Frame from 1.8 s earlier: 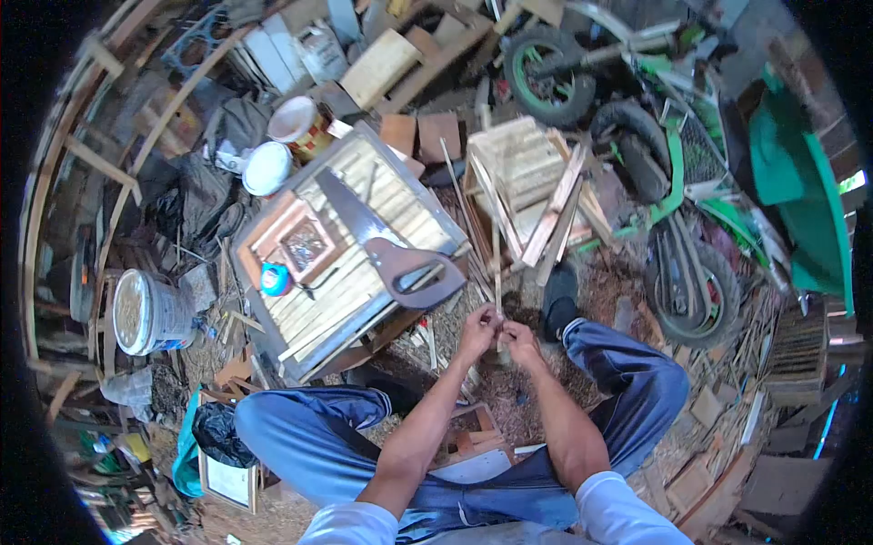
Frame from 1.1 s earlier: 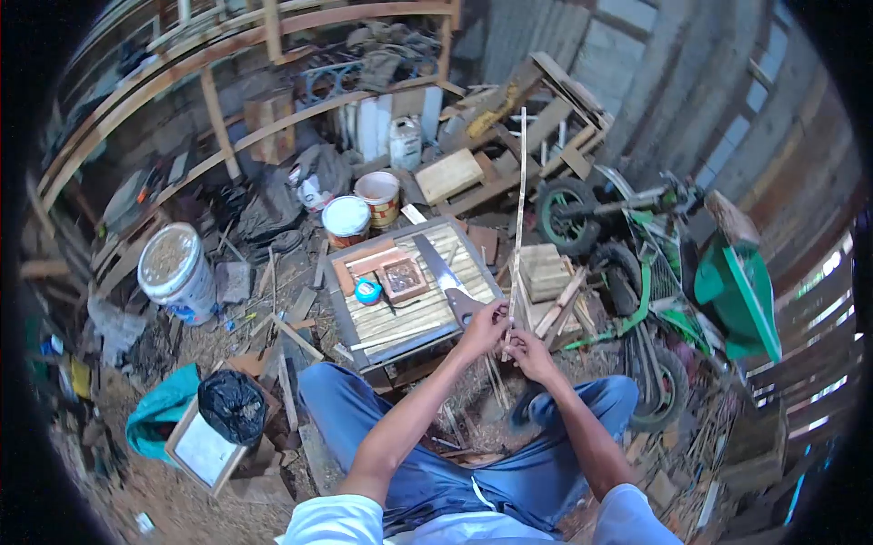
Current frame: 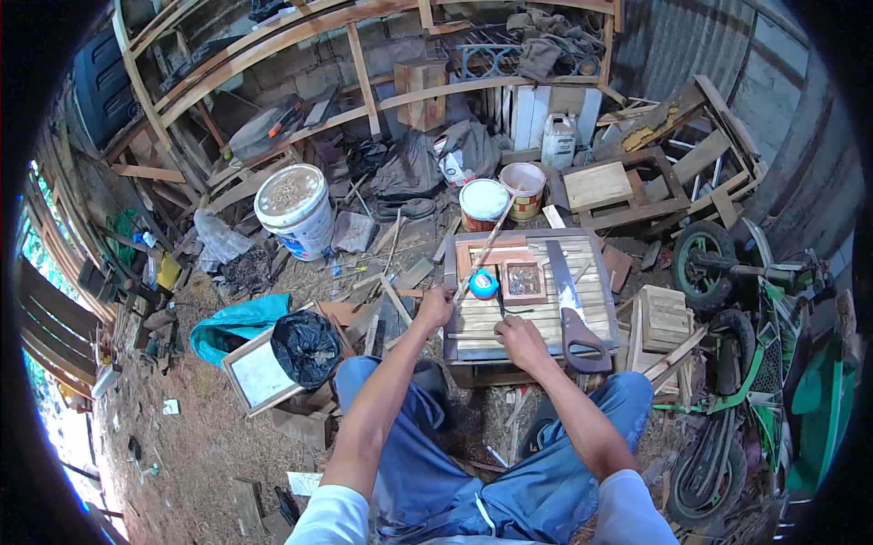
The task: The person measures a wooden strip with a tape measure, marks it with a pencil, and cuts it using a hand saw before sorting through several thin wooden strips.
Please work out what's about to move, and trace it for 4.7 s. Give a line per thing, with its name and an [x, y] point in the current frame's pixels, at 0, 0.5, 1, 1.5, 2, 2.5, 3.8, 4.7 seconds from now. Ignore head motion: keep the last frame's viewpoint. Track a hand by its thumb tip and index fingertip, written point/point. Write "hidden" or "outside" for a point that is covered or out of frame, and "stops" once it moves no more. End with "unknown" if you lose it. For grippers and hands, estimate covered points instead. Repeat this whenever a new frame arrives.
long thin wooden strip: [484, 251] [477, 266] [477, 260] [472, 279] stops
short flat wooden strip: [475, 335] [486, 316] [494, 320] [510, 308] [527, 295] [566, 274] hidden [498, 315]
blue tape measure: [483, 283] [483, 283] [483, 283] [490, 282] [496, 263] [496, 276] [435, 299] [475, 284]
black pencil: [501, 304] [501, 304] [501, 304] [501, 304] [501, 304] hidden [485, 312] [522, 269]
left hand: [456, 302]/[455, 290] [454, 306]/[452, 282] [473, 303]/[484, 284] [487, 297]/[489, 274] [497, 279]/[485, 245] [500, 301]/[496, 257] [452, 295]/[444, 290] [499, 292]/[486, 273]
right hand: [500, 338]/[501, 334] [512, 325]/[514, 320] [511, 325]/[509, 318] [501, 316]/[505, 311] [510, 317]/[521, 313] [554, 289]/[554, 301] [502, 326]/[505, 313] [508, 287]/[513, 285]

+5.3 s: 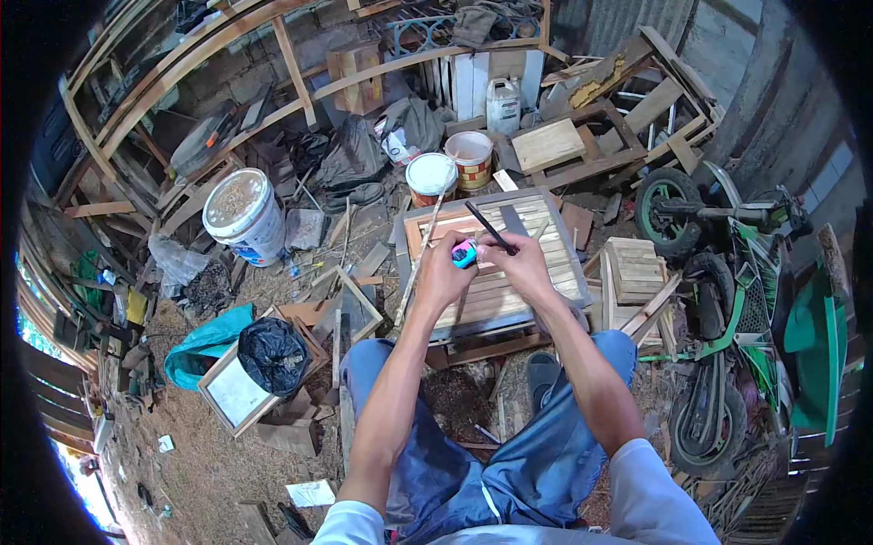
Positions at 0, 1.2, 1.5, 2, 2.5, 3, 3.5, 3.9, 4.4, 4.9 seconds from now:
short flat wooden strip: [462, 297] hidden hidden hidden [510, 263] [510, 265] [508, 271] [486, 311] [481, 320] [477, 320]
blue tape measure: [464, 253] [499, 257] [502, 261] [489, 268] [467, 281] [456, 283] [460, 287] [461, 308] [458, 315] [457, 315]
black pencil: [490, 228] [518, 230] [522, 229] [505, 239] [551, 215] [561, 213] [567, 229] [530, 292] [529, 311] [525, 313]
left hand: [474, 265]/[464, 244] [499, 276]/[499, 250] [507, 274]/[504, 250] [495, 280]/[492, 256] [468, 293]/[467, 272] [461, 296]/[463, 276] [462, 298]/[462, 279] [460, 323]/[465, 304] [453, 327]/[463, 309] [450, 328]/[458, 311]
right hand: [481, 251]/[482, 243] [526, 247]/[529, 240] [527, 247]/[533, 242] [507, 254]/[516, 256] [548, 235]/[548, 245] [556, 232]/[555, 243] [565, 224]/[547, 230] [505, 310]/[507, 304] [501, 320]/[505, 314] [498, 322]/[501, 315]

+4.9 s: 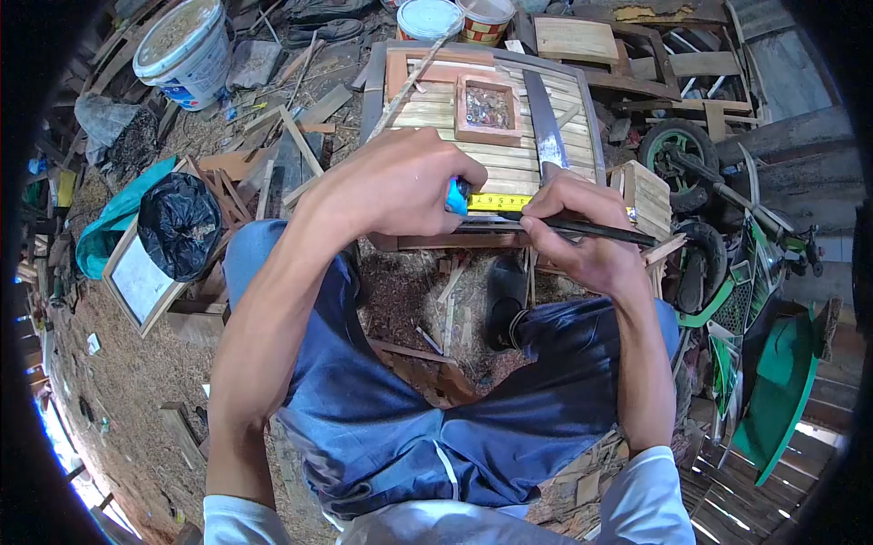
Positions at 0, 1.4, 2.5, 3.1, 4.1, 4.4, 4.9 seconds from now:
short flat wooden strip: [494, 214] [489, 212] [487, 212] [556, 98] [492, 156] [506, 151] [490, 139]
blue tape measure: [457, 196] [455, 192] [455, 192] [440, 131] [411, 111] [432, 129] [436, 118]
black pencil: [578, 228] [573, 224] [572, 223] [675, 212] [580, 188] [553, 182] [569, 174]
left hand: [442, 215]/[459, 189] [440, 216]/[454, 189] [441, 212]/[457, 186] [456, 162]/[449, 138] [423, 122]/[410, 96] [429, 141]/[432, 107] [430, 93]/[422, 58]
right hand: [530, 227]/[540, 218] [527, 224]/[537, 217] [525, 225]/[536, 216] [667, 147]/[646, 143] [502, 179]/[497, 167] [519, 176]/[513, 163] [539, 152]/[522, 154]

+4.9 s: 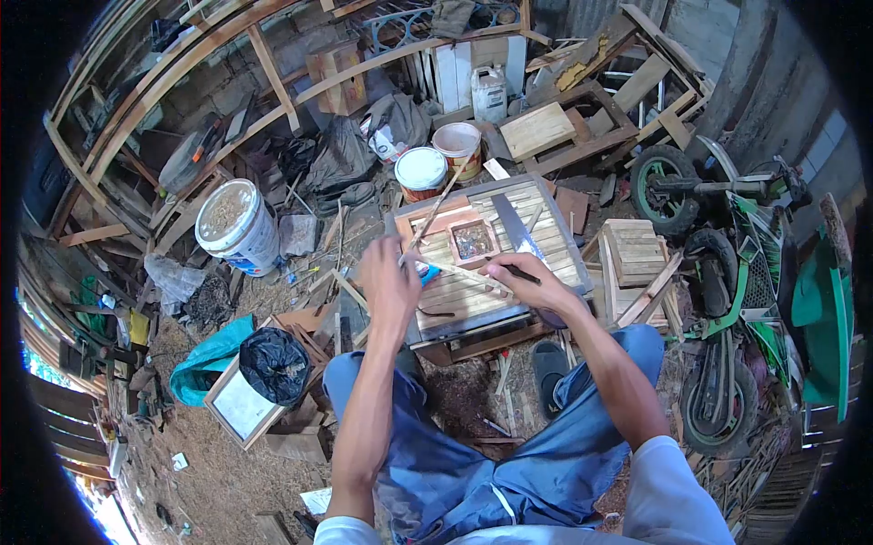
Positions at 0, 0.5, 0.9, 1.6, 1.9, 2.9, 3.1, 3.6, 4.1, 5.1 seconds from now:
black pencil: [517, 272] [529, 267] [546, 249] [541, 293] stops
left hand: [417, 260]/[406, 241] [460, 280]/[456, 270] [454, 284]/[448, 272] [469, 288]/[459, 268] [469, 287]/[461, 267] [470, 287]/[461, 266] [470, 285]/[463, 267] [470, 288]/[460, 270] [470, 288]/[462, 270] [469, 288]/[467, 264]
right hand: [489, 269]/[487, 272] [505, 246]/[497, 245] [500, 269]/[501, 254] [493, 289]/[502, 283] stops

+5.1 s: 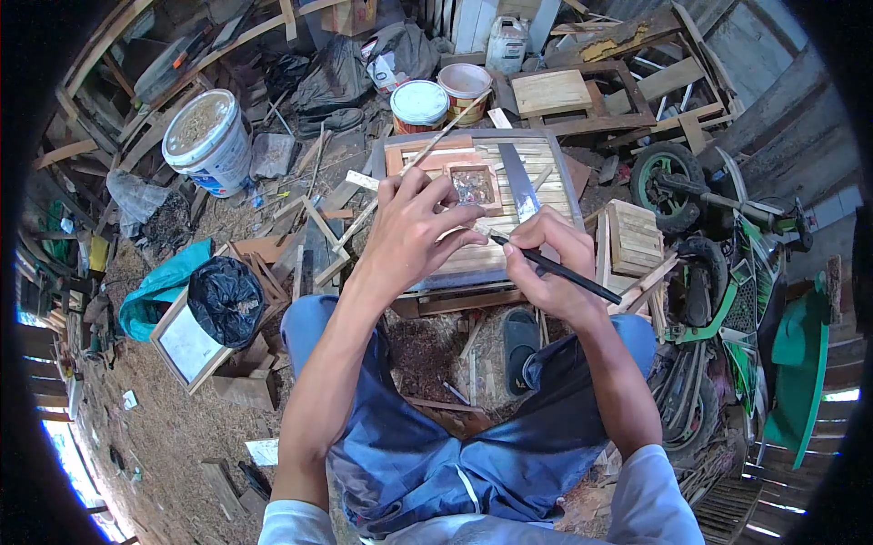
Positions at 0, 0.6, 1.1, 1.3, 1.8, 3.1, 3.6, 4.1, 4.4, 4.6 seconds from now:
short flat wooden strip: [457, 221] [458, 222] [457, 221] [455, 221] [457, 222] [382, 234] [467, 203] [585, 244] stops
black pencil: [555, 268] [557, 270] [556, 270] [557, 270] [559, 269] [451, 237] stops
hand saw: [527, 203] [527, 203] [527, 203] [527, 203] [527, 203] [538, 220] [560, 235] [683, 273] [646, 287] [629, 280]
left hand: [477, 243]/[481, 212] [479, 243]/[483, 213] [479, 243]/[485, 212] [480, 245]/[486, 213] [480, 247]/[485, 214] [416, 243]/[415, 230] [470, 212]/[468, 197] [579, 247]/[581, 236] [587, 254]/[585, 241] [585, 253]/[581, 240]
right hand: [511, 247]/[525, 246] [512, 251]/[526, 247] [511, 251]/[525, 249] [511, 251]/[524, 248] [512, 249]/[525, 247] [500, 252]/[511, 245] [555, 268]/[569, 249] [677, 302]/[664, 320] [636, 324]/[623, 343] [622, 318]/[613, 340]

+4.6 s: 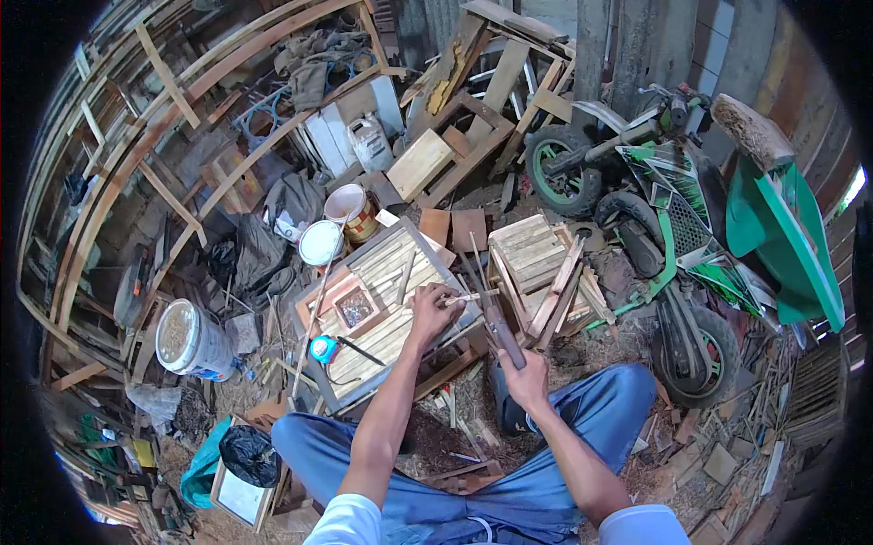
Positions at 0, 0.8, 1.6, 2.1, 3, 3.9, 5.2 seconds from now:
hand saw: [492, 313] [473, 318] [469, 312] [468, 309] [476, 350] [482, 357] [466, 307]
right hand: [500, 349]/[510, 368] [478, 363]/[487, 371] [473, 355]/[483, 363] [472, 351]/[482, 359] [480, 398]/[490, 409] [485, 404]/[495, 417] [472, 355]/[482, 365]

